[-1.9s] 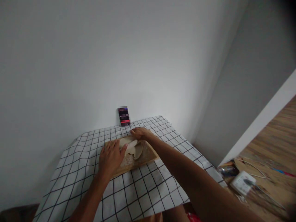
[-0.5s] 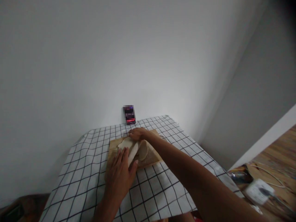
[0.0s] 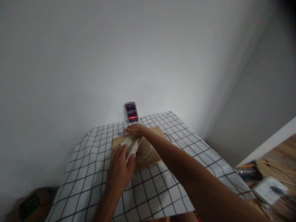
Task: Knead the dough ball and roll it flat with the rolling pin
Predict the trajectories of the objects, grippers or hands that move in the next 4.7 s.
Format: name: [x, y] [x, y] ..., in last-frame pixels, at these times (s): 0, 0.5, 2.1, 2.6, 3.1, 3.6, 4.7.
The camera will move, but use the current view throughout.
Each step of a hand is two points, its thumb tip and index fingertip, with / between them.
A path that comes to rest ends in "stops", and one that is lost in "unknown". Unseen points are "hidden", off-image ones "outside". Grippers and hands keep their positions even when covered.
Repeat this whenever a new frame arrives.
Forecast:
wooden rolling pin: [134, 149] [136, 150] [131, 146] [133, 150] [133, 149] [128, 145] [130, 158]
left hand: [132, 154]/[127, 145] [133, 156]/[127, 147] [122, 145]/[120, 144] unknown
right hand: [124, 130]/[127, 130] [140, 132]/[140, 133] [133, 131]/[134, 131] [143, 144]/[143, 142] [137, 133]/[139, 136] [124, 130]/[130, 131] [136, 160]/[139, 151]

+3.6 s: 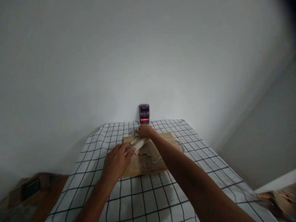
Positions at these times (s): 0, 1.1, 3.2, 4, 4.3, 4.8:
wooden rolling pin: [138, 146] [141, 160] [148, 147] [147, 165] [145, 178] [149, 178]
left hand: [132, 149]/[129, 145] [134, 167]/[136, 160] unknown
right hand: [135, 130]/[140, 132] [147, 163]/[150, 154] [156, 147]/[157, 143] [157, 170]/[162, 160] [153, 184]/[158, 166] [152, 188]/[160, 175]

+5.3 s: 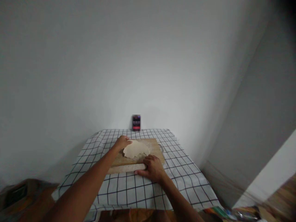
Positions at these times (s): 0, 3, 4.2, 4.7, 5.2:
wooden rolling pin: [133, 168] [136, 154] [136, 151] [136, 150] [134, 152]
left hand: [131, 142]/[130, 142] [133, 141]/[137, 140] [134, 141]/[135, 140] [133, 141]/[135, 138] unknown

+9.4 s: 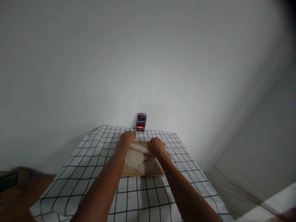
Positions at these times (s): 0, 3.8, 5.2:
wooden rolling pin: [141, 149] [137, 155] [137, 161]
right hand: [150, 141]/[151, 144] [142, 145]/[142, 145] [145, 159]/[144, 155]

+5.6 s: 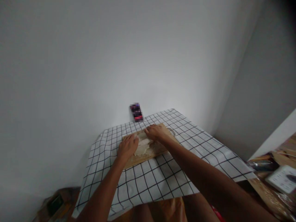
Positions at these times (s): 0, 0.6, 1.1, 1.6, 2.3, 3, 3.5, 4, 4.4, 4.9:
wooden rolling pin: [143, 142] [145, 147] [143, 146] [145, 151] [146, 153] [141, 143] [142, 147] [143, 148] [142, 141] [143, 141]
left hand: [137, 138]/[136, 136] [136, 144]/[137, 139] [135, 140]/[133, 137] [136, 151]/[135, 143] [138, 153]/[138, 145] unknown
right hand: [145, 129]/[148, 132] [152, 141]/[152, 141] [149, 136]/[151, 137] [152, 144]/[151, 141] [153, 147]/[151, 144] [146, 132]/[148, 133] [148, 138]/[149, 138] [148, 139]/[150, 139] [148, 131]/[150, 132] [148, 129]/[150, 130]

